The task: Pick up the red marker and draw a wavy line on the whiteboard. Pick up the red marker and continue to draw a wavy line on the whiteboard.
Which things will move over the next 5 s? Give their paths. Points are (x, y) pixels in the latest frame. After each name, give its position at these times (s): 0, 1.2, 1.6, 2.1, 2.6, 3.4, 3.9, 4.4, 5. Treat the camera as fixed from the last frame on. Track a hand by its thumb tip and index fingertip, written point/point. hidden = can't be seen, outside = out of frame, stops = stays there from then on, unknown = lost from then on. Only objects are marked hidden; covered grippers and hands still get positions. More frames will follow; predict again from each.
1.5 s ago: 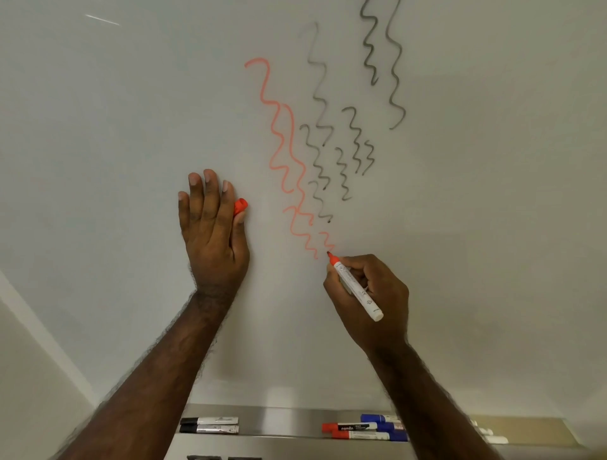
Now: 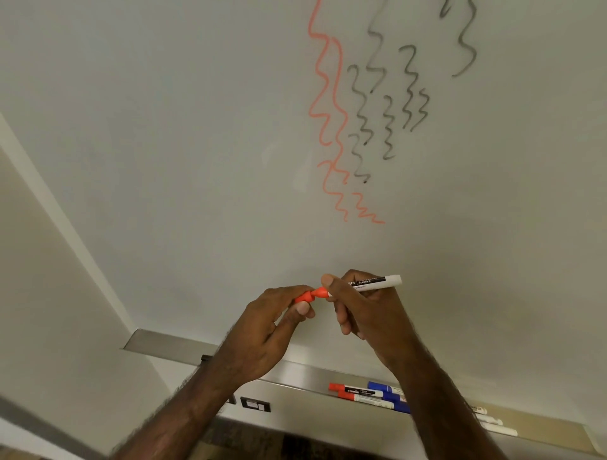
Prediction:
red marker: (358, 285) (314, 359) (293, 371) (287, 380) (286, 384) stops
red marker: (358, 391) (358, 391) (358, 391) (358, 391) (358, 391) (358, 385) (369, 372) (405, 374) (428, 397)
red marker cap: (303, 298) (291, 364) (273, 369) (270, 377) (270, 379) stops
red marker cap: (337, 387) (337, 387) (337, 387) (337, 387) (337, 387) (341, 386) (345, 374) (382, 376) (405, 402)
left hand: (301, 303)/(316, 291) (289, 366)/(298, 354) (268, 370)/(276, 362) (259, 381)/(266, 381) (261, 384)/(267, 382) (324, 393)/(333, 385) (336, 382)/(342, 375) (372, 379)/(379, 372) (391, 398)/(403, 397)
right hand: (328, 278)/(335, 308) (330, 358)/(329, 353) (306, 376)/(305, 368) (299, 379)/(296, 374) (304, 383)/(298, 377) (365, 386)/(360, 376) (383, 371)/(388, 372) (396, 358)/(383, 382) (406, 386)/(397, 400)

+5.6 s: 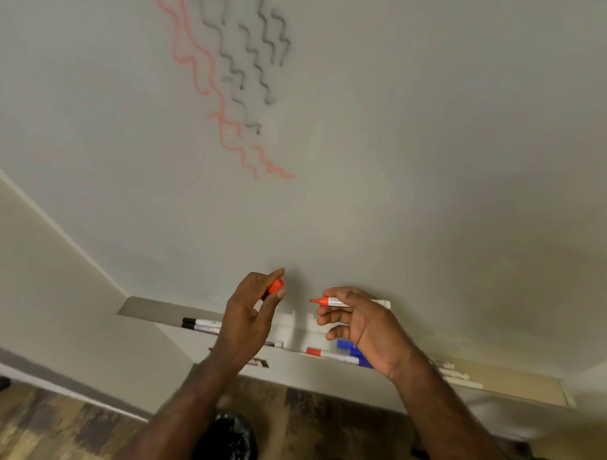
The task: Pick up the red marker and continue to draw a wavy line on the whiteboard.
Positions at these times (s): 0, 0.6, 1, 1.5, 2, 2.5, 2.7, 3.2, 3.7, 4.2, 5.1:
red marker: (348, 303) (335, 194) (278, 118) outside (220, 14) (256, 90) (263, 128) (290, 172) (309, 167) (315, 190) (336, 230)
red marker cap: (274, 285) (129, 52) (107, 12) (115, 23) (118, 26) (120, 29) (119, 31) (121, 34) (122, 37) (125, 43) (129, 102)
left hand: (280, 289)/(282, 268) (139, 68)/(122, 28) (111, 18)/outside (121, 28)/outside (122, 30)/outside (122, 34)/outside (121, 36)/outside (124, 40)/outside (124, 42)/outside (127, 48)/(96, 4) (144, 122)/(125, 87)
right hand: (337, 295)/(323, 296) (288, 186)/(296, 174) (229, 85)/(226, 64) outside outside (213, 57)/(209, 45) (225, 93)/(225, 86) (259, 137)/(261, 135) (271, 132)/(278, 128) (289, 154)/(294, 154) (296, 219)/(303, 216)

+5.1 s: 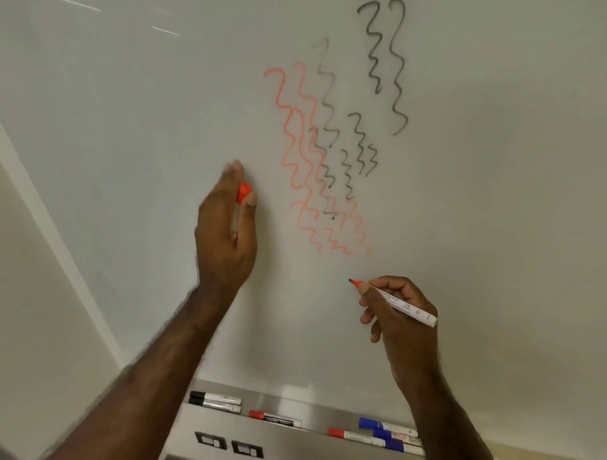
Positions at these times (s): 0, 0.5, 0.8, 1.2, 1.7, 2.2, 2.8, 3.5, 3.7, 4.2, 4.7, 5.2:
red marker: (395, 303) (366, 358) (366, 369) (364, 383) (352, 379) (314, 377) (284, 399) (281, 408) stops
red marker: (358, 437) (358, 437) (358, 437) (358, 437) (358, 437) (358, 437) (358, 437) (358, 437) (358, 437) (351, 427) (358, 430) (373, 417)
red marker cap: (244, 192) (290, 351) (306, 377) (335, 389) (328, 384) (293, 377) (266, 397) (262, 405) stops
red marker cap: (336, 432) (336, 432) (336, 432) (336, 432) (336, 432) hidden hidden hidden hidden (337, 428) (338, 431) (346, 421)
left hand: (250, 206)/(240, 180) (295, 355)/(304, 340) (309, 380)/(321, 365) (327, 387)/(340, 384) (321, 384)/(334, 380) (287, 376)/(297, 372) (257, 405)/(263, 401) (245, 405)/(262, 397) (253, 410)/(269, 401) (330, 432)/(334, 422) (340, 433)/(342, 423) (348, 420)/(350, 418)
right hand: (365, 292)/(369, 289) (363, 332)/(341, 348) (362, 344)/(342, 366) (361, 356)/(346, 378) (343, 359)/(331, 380) (313, 365)/(307, 379) (302, 406)/(303, 403) (302, 426)/(297, 411) (318, 427)/(311, 416) (360, 433)/(358, 422) (372, 432)/(372, 421) (387, 425)/(399, 415)

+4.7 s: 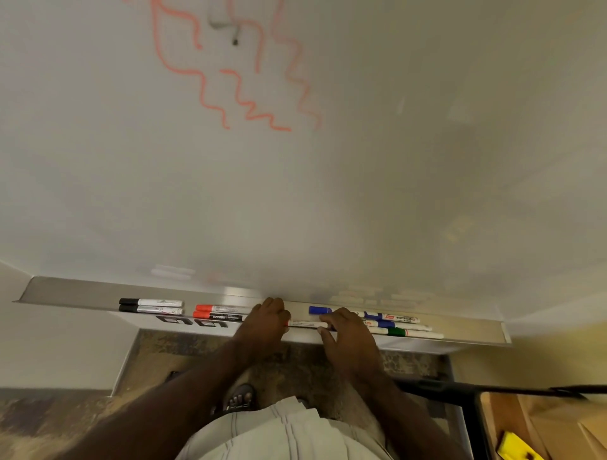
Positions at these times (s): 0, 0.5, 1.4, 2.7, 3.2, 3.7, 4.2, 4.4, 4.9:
red marker: (305, 324) (320, 318) (382, 319) hidden hidden hidden outside (416, 53) (383, 77)
red marker cap: (286, 323) (299, 324) (381, 356) hidden hidden hidden hidden hidden hidden
left hand: (289, 325)/(291, 314) (295, 318)/(297, 316) (351, 319)/(361, 313) unknown
right hand: (319, 326)/(320, 313) (334, 323)/(348, 310) (370, 284)/(348, 307) unknown

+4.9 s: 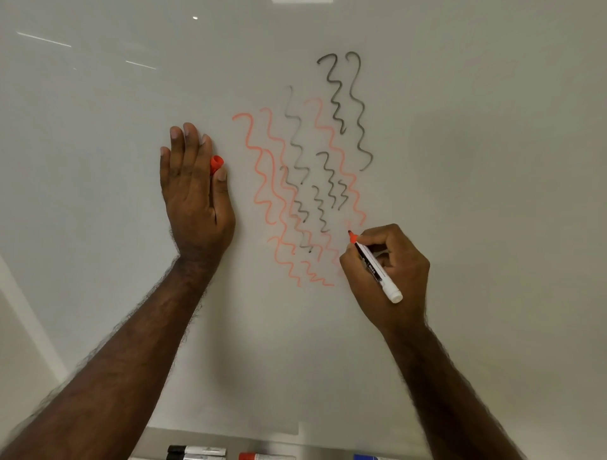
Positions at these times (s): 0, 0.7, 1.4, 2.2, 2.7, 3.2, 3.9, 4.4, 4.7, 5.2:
red marker: (376, 267) (402, 234) (404, 276) (400, 316) (397, 352) (369, 405) (361, 428) (303, 432) (283, 440) (276, 449)
red marker cap: (216, 163) (217, 170) (217, 177) (221, 196) (266, 315) (299, 404) (329, 442) (280, 436) (261, 439) (257, 450)
left hand: (213, 170)/(201, 141) (213, 176)/(199, 147) (214, 184)/(201, 156) (219, 202)/(203, 175) (271, 322)/(262, 295) (307, 412)/(307, 386) (326, 446)/(339, 428) (276, 437)/(285, 424) (255, 440)/(264, 430) (242, 459)/(255, 446)
right hand: (356, 249)/(365, 247) (385, 206)/(393, 208) (385, 253)/(393, 252) (378, 295)/(384, 296) (367, 344)/(370, 339) (352, 389)/(344, 398) (345, 413)/(344, 434) (318, 428)/(318, 430) (302, 443)/(302, 438) (297, 452)/(294, 444)

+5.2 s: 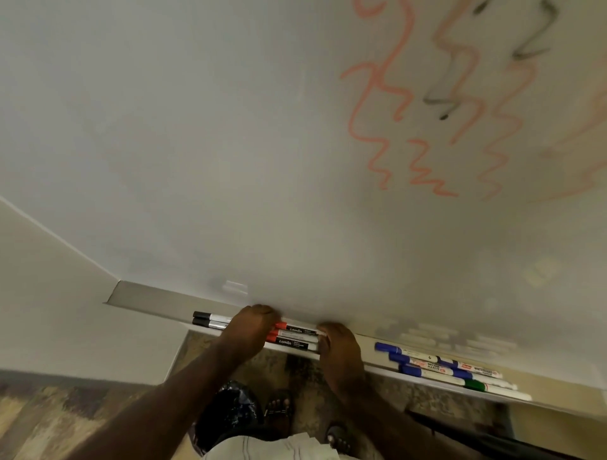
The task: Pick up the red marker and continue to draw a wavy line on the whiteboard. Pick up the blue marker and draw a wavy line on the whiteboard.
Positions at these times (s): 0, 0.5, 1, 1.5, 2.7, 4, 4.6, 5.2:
blue marker: (407, 353) (407, 353) (407, 353) (419, 354) (458, 402) (429, 442) (439, 455) (508, 383)
blue marker cap: (385, 348) (385, 348) (385, 348) (395, 351) (435, 400) (385, 436) (402, 453) (317, 380)
left hand: (266, 332)/(278, 322) (282, 335)/(293, 327) (378, 355)/(376, 345) (392, 365)/(394, 347) (441, 399)/(443, 403) (409, 450)/(404, 459) outside (335, 388)/(347, 366)
right hand: (322, 337)/(319, 327) (341, 343)/(339, 333) (425, 368)/(423, 356) (450, 380)/(452, 364) (462, 381)/(434, 396) (411, 422)/(398, 449) (412, 429)/(410, 458) (488, 354)/(479, 374)

